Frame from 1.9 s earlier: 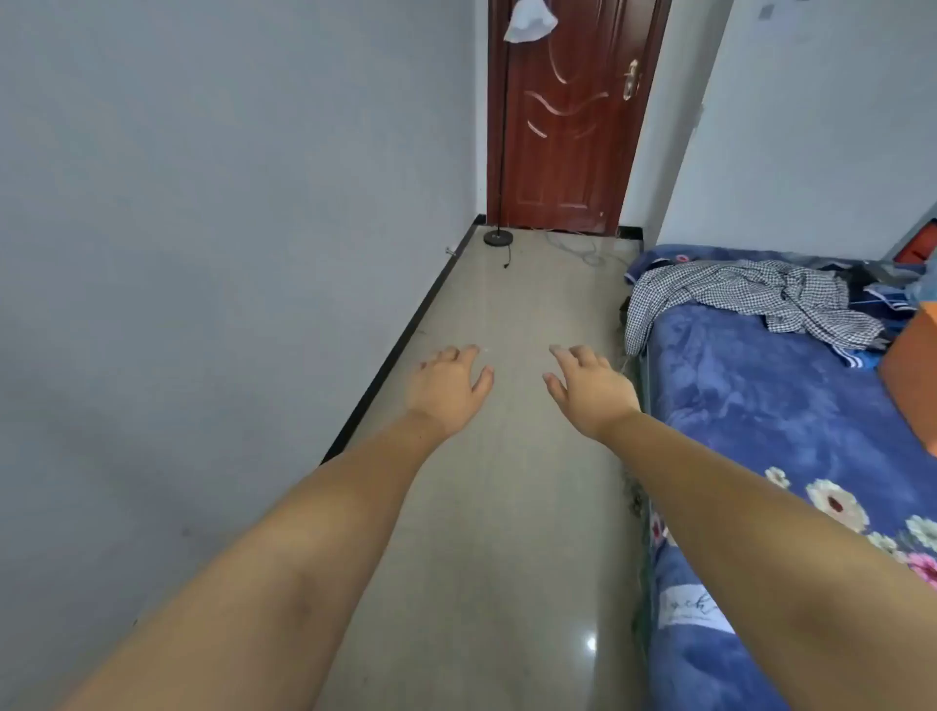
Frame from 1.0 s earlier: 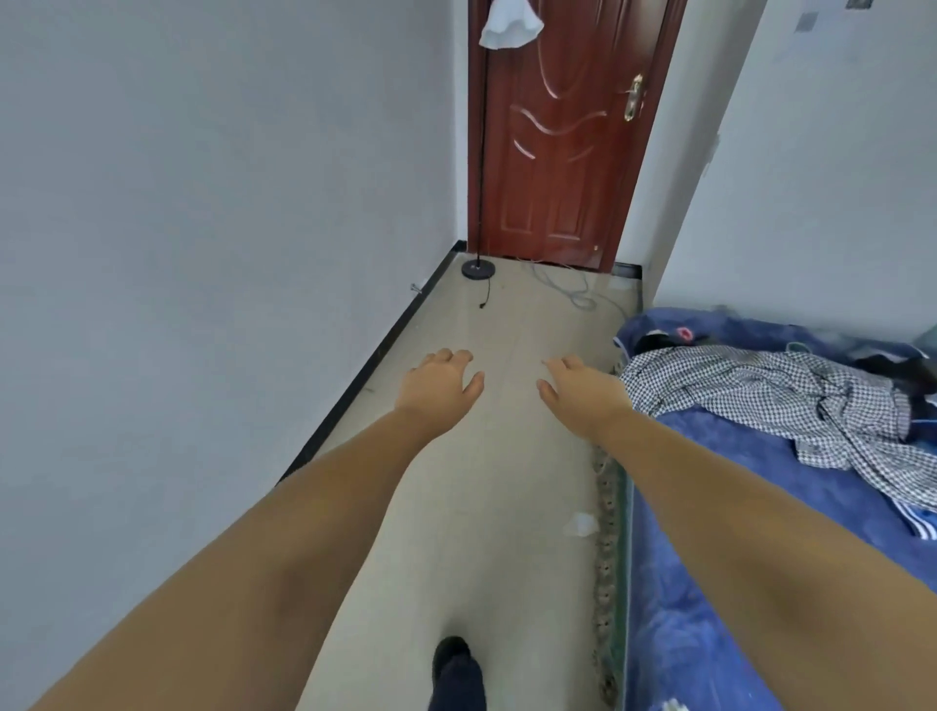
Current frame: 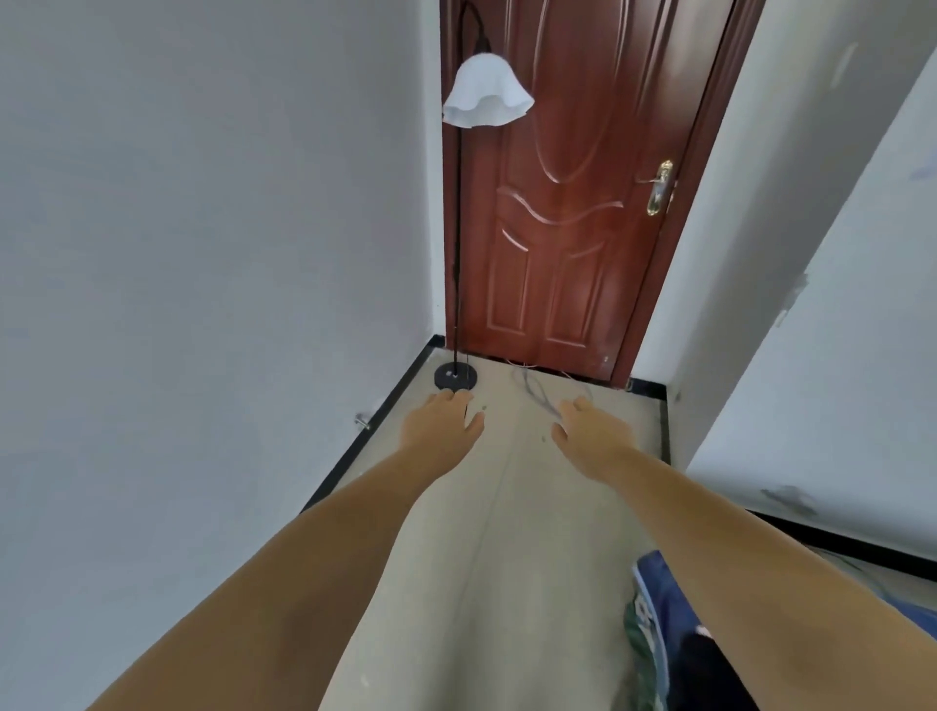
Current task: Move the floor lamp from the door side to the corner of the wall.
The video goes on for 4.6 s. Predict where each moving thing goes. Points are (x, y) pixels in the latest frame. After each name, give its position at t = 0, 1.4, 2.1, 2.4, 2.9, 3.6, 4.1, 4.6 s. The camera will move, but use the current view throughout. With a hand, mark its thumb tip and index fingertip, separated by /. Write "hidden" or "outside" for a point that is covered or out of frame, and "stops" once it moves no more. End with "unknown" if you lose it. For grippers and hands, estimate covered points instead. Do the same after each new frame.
black floor lamp with white shade: (458, 220) (458, 220) (458, 220) (466, 249) (463, 242) (453, 176) (461, 148) (453, 193)
black power cord with inline switch: (461, 419) (461, 419) (461, 419) (418, 351) (422, 365) (409, 358) (389, 339) (346, 440)
left hand: (477, 409)/(466, 396) (503, 231)/(494, 237) (466, 297)/(445, 309) (456, 283)/(458, 289) (445, 278)/(454, 281) (440, 217)/(448, 219) (434, 192)/(449, 189) (406, 249)/(434, 246)
right hand: (556, 420)/(562, 417) (525, 238)/(524, 240) (481, 316)/(480, 315) (458, 332)/(457, 330) (471, 313)/(466, 313) (443, 288)/(450, 287) (454, 264)/(455, 271) (428, 327)/(435, 327)

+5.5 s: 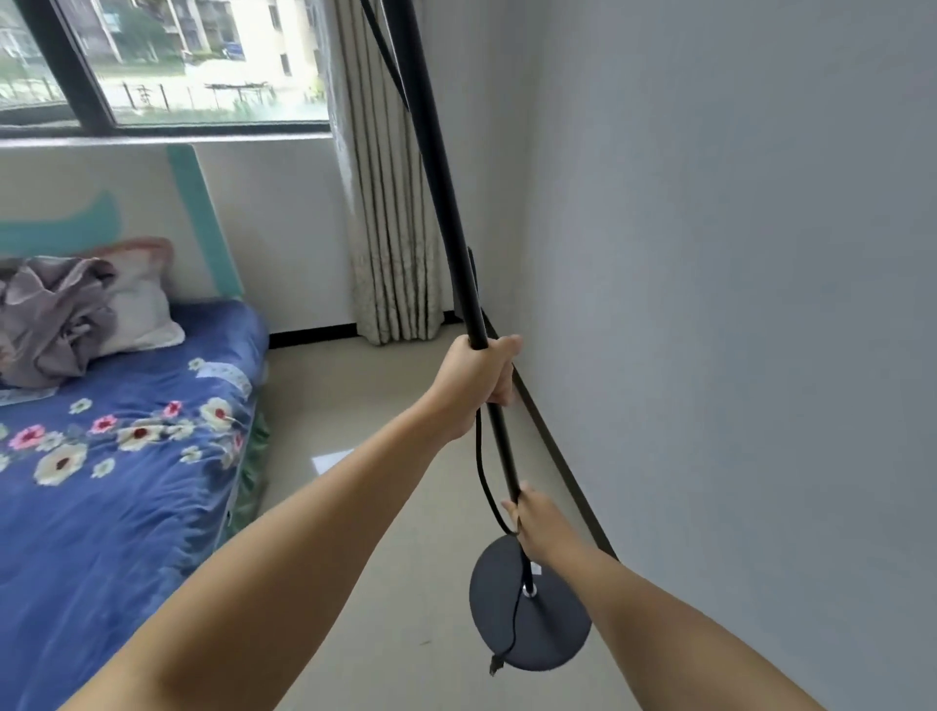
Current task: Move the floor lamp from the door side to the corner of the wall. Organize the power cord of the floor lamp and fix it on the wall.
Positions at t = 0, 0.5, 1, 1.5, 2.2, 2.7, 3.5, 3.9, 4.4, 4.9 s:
black floor lamp with white shade: (464, 286) (420, 163) (418, 135) (435, 147) (466, 222) (478, 225) stops
black power cord with inline switch: (479, 454) (428, 264) (423, 206) (435, 202) (459, 265) (470, 269) (488, 268) (507, 269) (508, 271) (508, 278)
left hand: (513, 351)/(485, 363) (441, 190)/(425, 190) (430, 154)/(421, 155) (443, 162)/(438, 161) (467, 230)/(462, 236) (476, 234)/(473, 242) (493, 258)/(488, 265) (508, 260)/(503, 266) (509, 264)/(498, 266) (510, 267)/(508, 271)
right hand: (507, 506)/(511, 509) (445, 307)/(452, 310) (437, 245)/(436, 237) (443, 233)/(440, 226) (463, 279)/(461, 279) (469, 283)/(471, 288) (487, 269)/(482, 271) (508, 270)/(505, 275) (509, 274)/(501, 276) (506, 286)/(499, 288)

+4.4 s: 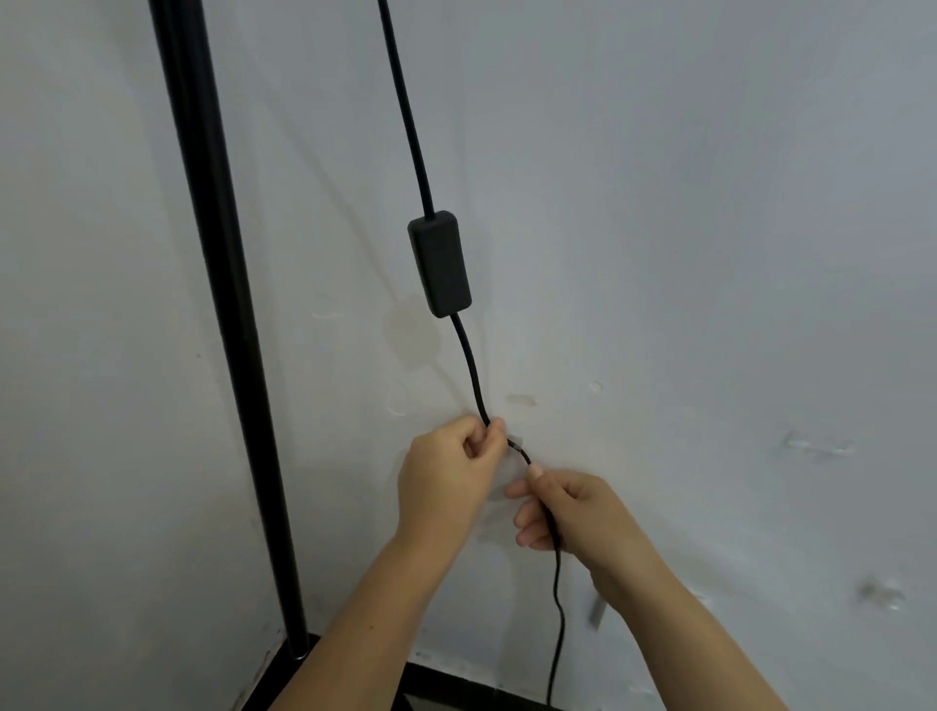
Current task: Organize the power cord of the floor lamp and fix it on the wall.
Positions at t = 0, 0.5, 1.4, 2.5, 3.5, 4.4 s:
black power cord with inline switch: (520, 452) (587, 523) (848, 510) (875, 543) (722, 541) (717, 525)
left hand: (498, 417)/(467, 464) (508, 432)/(525, 454) stops
right hand: (529, 463)/(503, 497) (546, 523)/(533, 559) (841, 465)/(817, 492) (864, 617)/(826, 608) (662, 663)/(656, 671) (660, 689)/(652, 694)

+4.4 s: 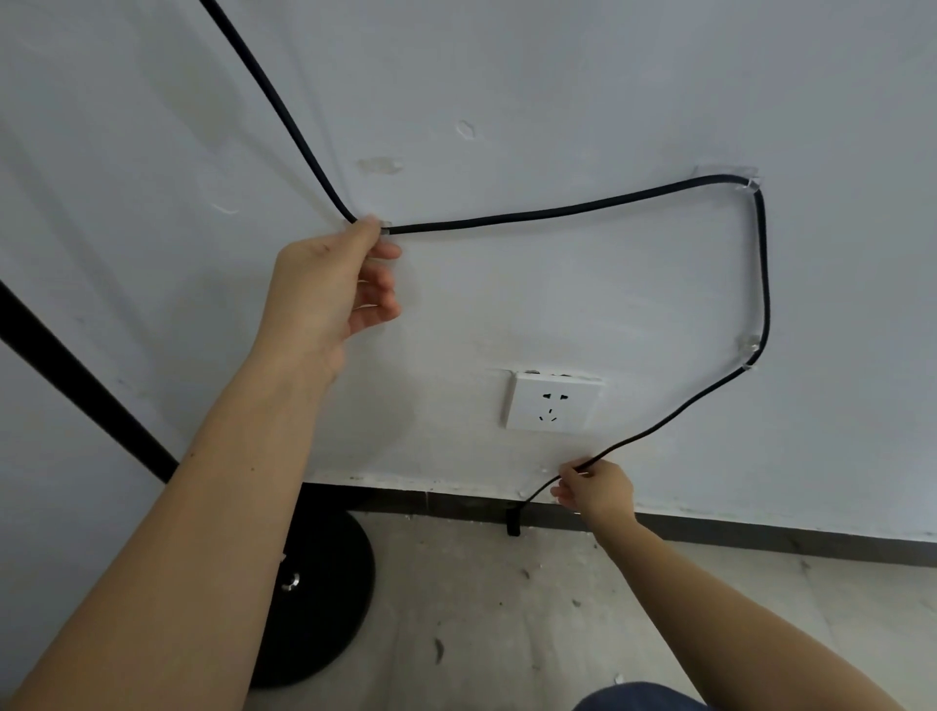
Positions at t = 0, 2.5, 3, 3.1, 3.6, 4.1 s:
black power cord with inline switch: (564, 211) (503, 189) (503, 189) (503, 189) (420, 197) (428, 203)

